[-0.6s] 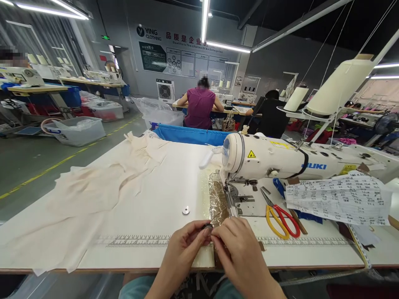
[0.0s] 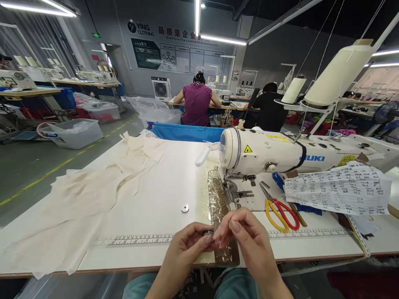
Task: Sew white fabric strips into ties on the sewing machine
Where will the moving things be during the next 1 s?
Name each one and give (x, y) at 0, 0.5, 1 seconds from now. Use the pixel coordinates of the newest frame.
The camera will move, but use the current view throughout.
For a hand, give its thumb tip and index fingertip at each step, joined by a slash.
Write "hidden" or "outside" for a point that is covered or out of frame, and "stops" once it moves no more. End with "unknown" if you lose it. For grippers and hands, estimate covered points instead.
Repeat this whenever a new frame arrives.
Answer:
metal bobbin case: (209, 233) (203, 234) (195, 240)
left hand: (214, 235)/(214, 233) (203, 237)/(203, 229) (199, 241)/(198, 235)
right hand: (233, 219)/(229, 230) (216, 247)/(212, 263) (245, 222)/(244, 234)

